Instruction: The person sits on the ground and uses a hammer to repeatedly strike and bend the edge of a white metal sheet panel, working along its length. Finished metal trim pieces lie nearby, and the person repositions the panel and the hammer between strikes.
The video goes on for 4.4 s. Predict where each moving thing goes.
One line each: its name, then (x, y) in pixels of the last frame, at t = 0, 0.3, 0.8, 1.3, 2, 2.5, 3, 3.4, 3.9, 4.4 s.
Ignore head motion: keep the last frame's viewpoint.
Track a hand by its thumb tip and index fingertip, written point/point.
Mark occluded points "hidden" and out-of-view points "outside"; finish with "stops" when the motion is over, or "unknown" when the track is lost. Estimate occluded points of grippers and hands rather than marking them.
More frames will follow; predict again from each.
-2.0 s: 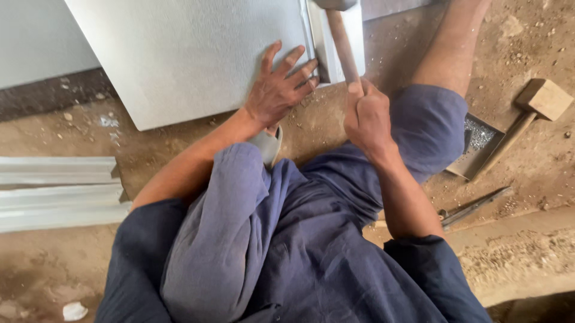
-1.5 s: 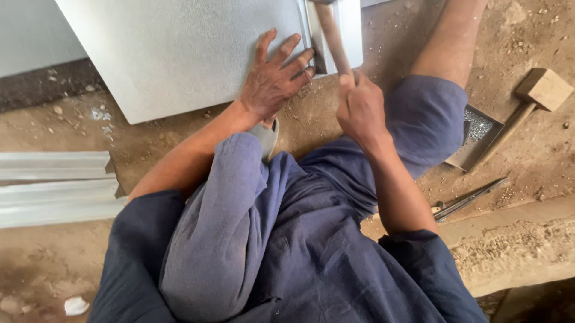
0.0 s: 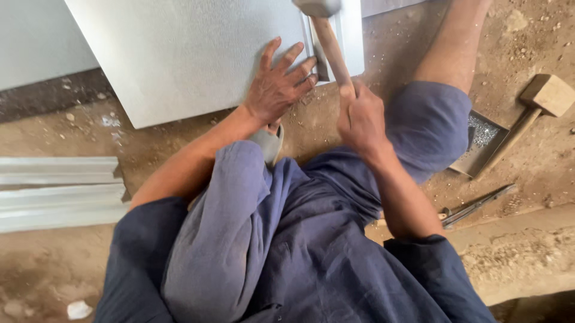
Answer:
metal-headed hammer with wooden handle: (330, 45) (332, 41) (332, 47) (357, 54) (514, 174) (394, 50) (330, 50) (323, 125) stops
sheet metal panel with trim strip: (214, 49) (215, 50) (221, 60) (220, 60) (221, 57) (220, 56) (220, 49) (195, 38) (216, 24) (195, 46)
left hand: (306, 85)/(309, 80) (308, 83)/(309, 80) (305, 85)/(310, 81) (305, 84)/(311, 79) (308, 83)/(310, 80) (307, 83)/(312, 79) (308, 84)/(312, 79) (293, 77)/(301, 77) (277, 75)/(299, 65) (305, 87)/(320, 58)
right hand: (344, 86)/(344, 92) (345, 87)/(344, 91) (344, 89)/(344, 94) (360, 83)/(345, 110) (413, 138)/(406, 129) (352, 98)/(350, 102) (344, 102)/(351, 117) (320, 158)/(332, 169) (477, 146)/(466, 149) (447, 146)/(450, 141)

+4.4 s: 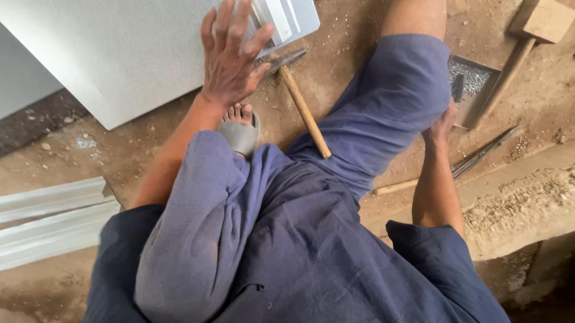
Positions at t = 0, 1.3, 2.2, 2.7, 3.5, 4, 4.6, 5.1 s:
metal-headed hammer with wooden handle: (297, 97) (297, 97) (297, 97) (297, 97) (297, 97) (297, 97) (297, 97) (292, 82)
sheet metal panel with trim strip: (139, 45) (173, 6) outside outside (136, 11) (131, 20) (131, 18) (135, 32)
left hand: (267, 64)/(268, 30) (265, 53)/(261, 31) (261, 37)/(262, 11) (241, 21)/(258, 11) (240, 27)/(266, 7) (240, 33)/(271, 6) (243, 28)/(273, 14) (239, 28)/(269, 17)
right hand: (430, 96)/(432, 90) (395, 74)/(396, 69) (297, 60)/(295, 55) (290, 45)/(288, 43) (289, 38)/(289, 31) (290, 21)/(288, 20) (310, 18)/(305, 4) (285, 108)/(297, 94)

